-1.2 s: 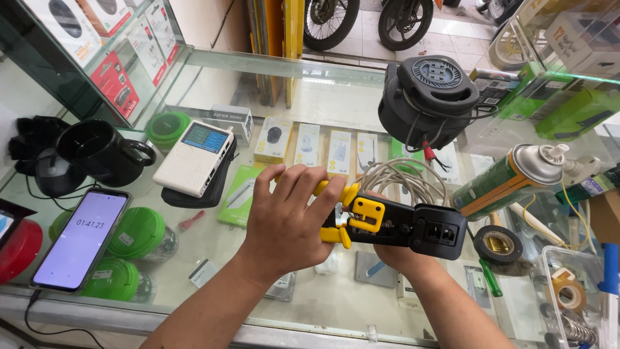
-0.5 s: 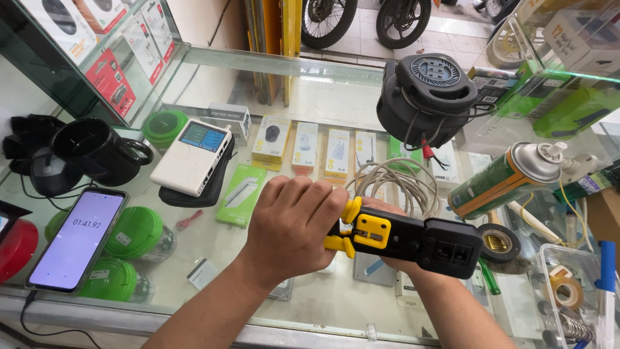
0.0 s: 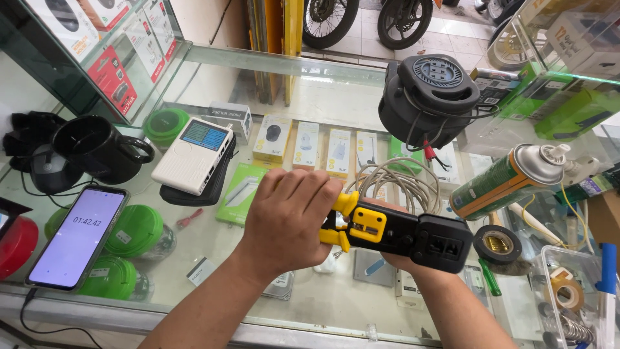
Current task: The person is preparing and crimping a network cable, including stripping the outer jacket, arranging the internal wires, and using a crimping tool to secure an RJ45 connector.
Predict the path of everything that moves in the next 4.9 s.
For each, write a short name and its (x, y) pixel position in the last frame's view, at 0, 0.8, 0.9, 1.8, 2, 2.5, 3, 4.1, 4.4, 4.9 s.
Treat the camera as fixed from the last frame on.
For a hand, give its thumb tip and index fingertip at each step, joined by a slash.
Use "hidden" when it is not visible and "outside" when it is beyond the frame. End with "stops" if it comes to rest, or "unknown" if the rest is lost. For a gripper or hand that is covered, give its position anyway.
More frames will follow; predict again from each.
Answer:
black and yellow crimping tool: (368, 227) (366, 227) (366, 225) (319, 173) (308, 159) (308, 160) (341, 192) (349, 207) (349, 207) (344, 198)
coiled grey network cable: (397, 186) (402, 187) (402, 187) (396, 195) (394, 194) (394, 197) (386, 172) (396, 182) (396, 181) (395, 172)
left hand: (316, 218)/(343, 182) (317, 220)/(334, 195) (318, 221)/(333, 195) (307, 210)/(308, 183) (295, 190)/(288, 160) (297, 194)/(296, 143) (303, 205)/(324, 140) (312, 211)/(326, 175) (308, 209)/(332, 178) (313, 219)/(321, 189)
right hand: (352, 228)/(350, 222) (359, 222)/(358, 221) (360, 221)/(359, 220) (362, 207)/(343, 211) (365, 207)/(345, 213) (373, 205)/(352, 212) (368, 200)/(350, 210) (366, 202)/(354, 203) (367, 205)/(356, 204) (368, 203)/(363, 199)

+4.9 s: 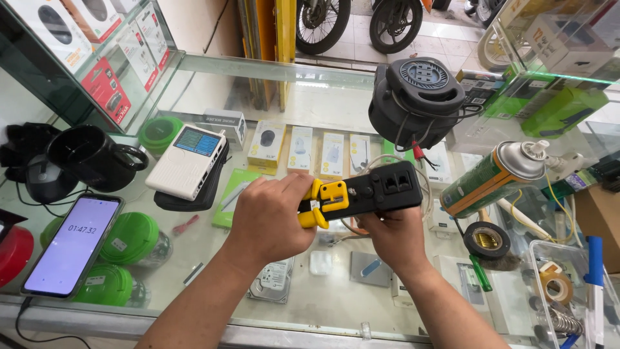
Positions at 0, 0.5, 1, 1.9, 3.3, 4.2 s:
black and yellow crimping tool: (335, 199) (336, 224) (348, 209) (343, 207) (356, 232) (358, 239)
coiled grey network cable: (386, 173) (369, 228) (374, 263) (403, 218) (420, 204) (389, 232)
left hand: (305, 220)/(313, 190) (317, 194)/(331, 192) (349, 178)/(339, 172) (349, 250)/(318, 237) (371, 242)/(361, 274) (369, 192)/(385, 217)
right hand: (360, 203)/(355, 200) (366, 247)/(358, 261) (374, 236)/(370, 251) (366, 204)/(362, 211) (375, 208)/(376, 212) (361, 254)/(371, 260)

